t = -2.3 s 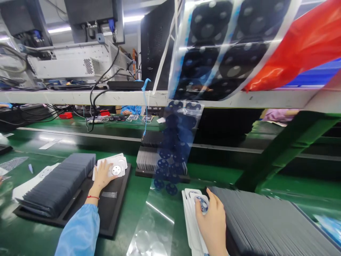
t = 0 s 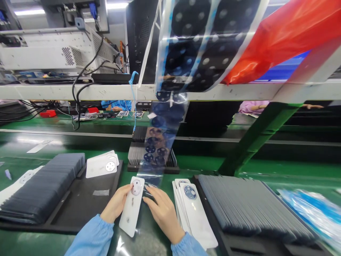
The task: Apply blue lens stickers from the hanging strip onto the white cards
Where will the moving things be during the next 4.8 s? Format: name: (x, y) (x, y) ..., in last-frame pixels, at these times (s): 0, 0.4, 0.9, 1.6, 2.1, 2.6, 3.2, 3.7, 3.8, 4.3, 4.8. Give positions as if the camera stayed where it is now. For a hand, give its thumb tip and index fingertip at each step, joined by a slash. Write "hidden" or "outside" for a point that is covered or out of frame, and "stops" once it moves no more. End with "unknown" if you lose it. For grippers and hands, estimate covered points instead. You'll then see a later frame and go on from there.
white card with camera ring: (132, 206) (132, 194) (149, 209) stops
round blue lens sticker: (149, 198) (152, 191) (150, 194) stops
left hand: (135, 184)/(136, 189) (129, 181)/(130, 181) (146, 193)/(148, 189) stops
right hand: (151, 200)/(142, 200) (156, 193)/(159, 192) (152, 194)/(155, 194) stops

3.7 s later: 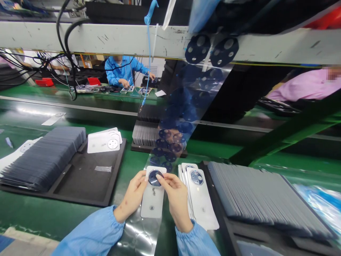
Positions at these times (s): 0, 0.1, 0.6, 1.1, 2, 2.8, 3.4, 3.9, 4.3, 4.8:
white card with camera ring: (153, 193) (153, 192) (155, 193) (154, 193) (154, 193) (156, 197) (158, 201) (150, 198) (149, 200) (151, 195)
left hand: (151, 176)/(153, 173) (150, 175)/(152, 172) (151, 176)/(153, 172) (151, 177)/(154, 173) (153, 178)/(149, 179) (158, 184)/(149, 177) (161, 188)/(153, 179) (151, 177)/(149, 174) (150, 176)/(144, 178) (148, 174)/(148, 173)
right hand: (159, 176)/(162, 176) (159, 176)/(162, 176) (158, 177)/(161, 177) (158, 176)/(161, 177) (157, 178)/(158, 179) (160, 174)/(157, 176) (156, 176)/(156, 177) (156, 180)/(152, 172) (149, 187)/(151, 174) (149, 183)/(151, 174)

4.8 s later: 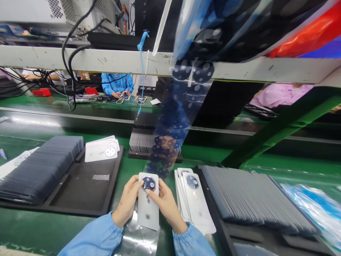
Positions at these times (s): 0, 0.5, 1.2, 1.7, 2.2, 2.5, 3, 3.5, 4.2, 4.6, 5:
white card with camera ring: (149, 201) (172, 187) (197, 201) stops
white card with camera ring: (101, 151) (101, 151) (100, 152) (104, 152) (128, 177) (132, 183) (157, 202) (155, 202) stops
round blue lens sticker: (149, 184) (171, 171) (191, 179) stops
round blue lens sticker: hidden (144, 191) (144, 191) (145, 188) (149, 193) (156, 184) stops
left hand: (145, 180)/(146, 180) (139, 175)/(140, 167) (106, 158)/(103, 146) (109, 147)/(103, 146) (131, 165)/(127, 165) (134, 169)/(131, 170) (151, 185)/(150, 183) stops
right hand: (147, 189)/(149, 181) (173, 177)/(176, 171) (161, 183)/(167, 167) (143, 193)/(142, 179) (147, 197)/(145, 193) (161, 182)/(160, 181) (158, 182)/(159, 183) stops

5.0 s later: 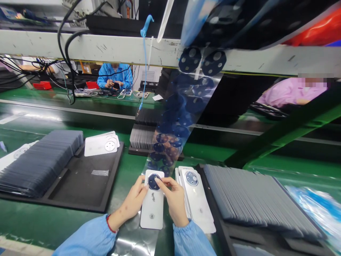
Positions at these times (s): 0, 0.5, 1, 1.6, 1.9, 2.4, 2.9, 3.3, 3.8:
left hand: (151, 184)/(151, 182) (151, 184)/(152, 182) (152, 184)/(152, 182) (151, 184)/(151, 182) (151, 183)/(148, 182) (151, 184)/(147, 182) (153, 186)/(148, 185) (157, 190)/(153, 186) (153, 183)/(149, 180)
right hand: (157, 180)/(159, 181) (156, 180)/(158, 181) (156, 180)/(158, 181) (156, 180)/(158, 181) (153, 181)/(155, 181) (152, 181)/(160, 168) (151, 181)/(151, 179) (155, 180)/(154, 182) (157, 186)/(151, 178)

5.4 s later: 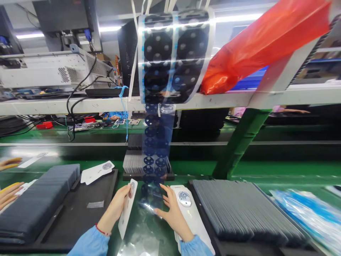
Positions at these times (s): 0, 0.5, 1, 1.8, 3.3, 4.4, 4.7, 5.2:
white card with camera ring: (127, 208) (132, 219) (129, 219) (132, 218) (145, 223) (147, 224) (148, 227) (149, 229)
left hand: (132, 184)/(130, 193) (139, 195)/(138, 203) (136, 194)/(138, 198) (136, 193)/(137, 196) (144, 202)/(149, 198) (144, 204)/(149, 200) (147, 206)/(148, 202) (151, 211)/(147, 204)
right hand: (158, 208)/(160, 186) (153, 208)/(150, 195) (149, 207)/(148, 198) (150, 208)/(145, 202) (151, 201)/(153, 201) (150, 201)/(154, 202) (150, 201)/(152, 203) (152, 199)/(151, 198)

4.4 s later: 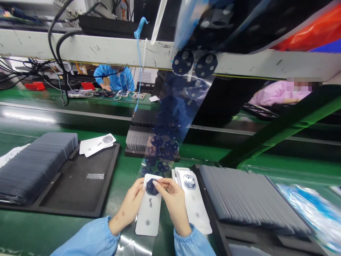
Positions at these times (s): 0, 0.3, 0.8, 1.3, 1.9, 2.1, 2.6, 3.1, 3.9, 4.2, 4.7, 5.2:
white card with camera ring: (150, 205) (151, 208) (151, 209) (151, 205) (155, 214) (157, 216) (188, 196) (192, 199) (196, 205) stops
white card with camera ring: (100, 145) (100, 145) (100, 145) (100, 145) (100, 145) (100, 145) (96, 144) (96, 143) (129, 189) (130, 198) (133, 199) (134, 197)
round blue lens sticker: (152, 187) (152, 188) (153, 189) (151, 186) (154, 190) (155, 190) (187, 178) (187, 179) (189, 184) stops
round blue lens sticker: hidden hidden hidden hidden hidden hidden (142, 186) (142, 186) (145, 182) (146, 181) (148, 183) (149, 185)
left hand: (148, 184)/(152, 180) (151, 187)/(151, 182) (155, 192)/(150, 184) (149, 185)/(147, 181) (148, 187)/(148, 189) (147, 191)/(150, 191) (106, 150)/(100, 139) (105, 147)/(97, 131) (136, 169)/(139, 174) (138, 174)/(144, 175) (137, 173)/(143, 168) (138, 174)/(142, 172)
right hand: (155, 182)/(157, 182) (155, 182)/(156, 184) (157, 180)/(155, 178) (149, 189)/(154, 172) (154, 185)/(157, 181) (160, 185)/(157, 180) (194, 178)/(190, 167) (185, 174)/(181, 165) (147, 191)/(144, 176) (149, 186)/(144, 181) (152, 186)/(146, 185) (151, 190)/(153, 191)

